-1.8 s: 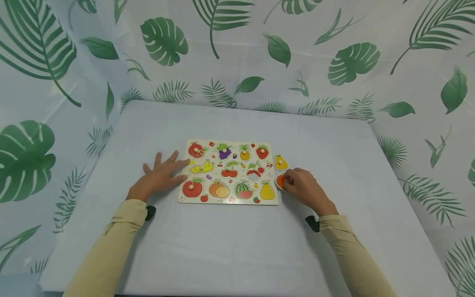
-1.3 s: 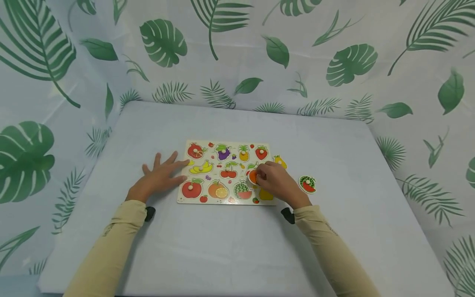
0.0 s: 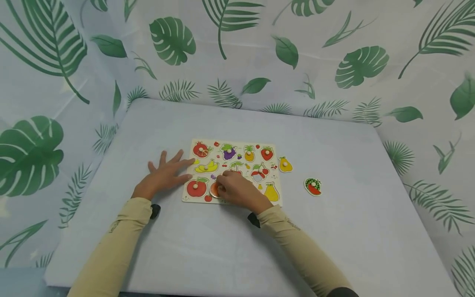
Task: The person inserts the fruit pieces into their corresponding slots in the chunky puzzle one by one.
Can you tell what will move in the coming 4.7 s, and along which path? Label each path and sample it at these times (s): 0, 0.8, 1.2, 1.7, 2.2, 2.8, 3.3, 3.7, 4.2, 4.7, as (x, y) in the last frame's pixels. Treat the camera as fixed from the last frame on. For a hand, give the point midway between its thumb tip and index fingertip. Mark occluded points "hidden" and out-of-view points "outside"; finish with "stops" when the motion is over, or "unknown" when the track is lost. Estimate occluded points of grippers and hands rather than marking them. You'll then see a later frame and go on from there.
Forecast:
right hand: (227, 188) (228, 189) (228, 189) (230, 189) (245, 184) (283, 180) (311, 179) (321, 184) (320, 185) (316, 182)

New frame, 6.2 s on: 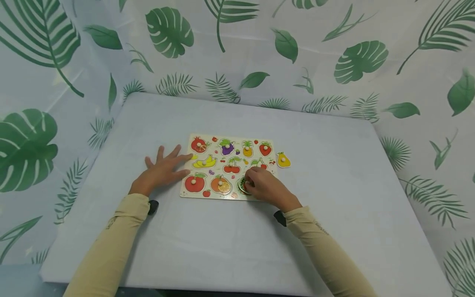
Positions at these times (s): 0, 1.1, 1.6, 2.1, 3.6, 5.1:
right hand: (254, 184) (252, 187) (251, 187) (251, 187) (289, 155) (292, 160)

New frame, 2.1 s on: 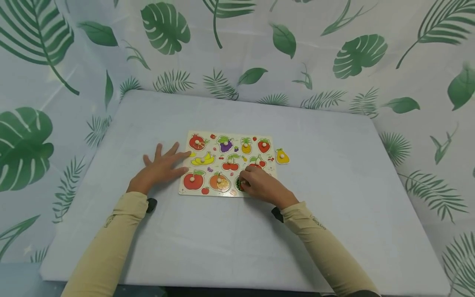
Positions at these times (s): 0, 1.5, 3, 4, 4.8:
yellow pear puzzle piece: (282, 157) (282, 157) (283, 157) (269, 183) (268, 186)
right hand: (250, 184) (288, 151) (291, 157) (277, 181) (275, 185)

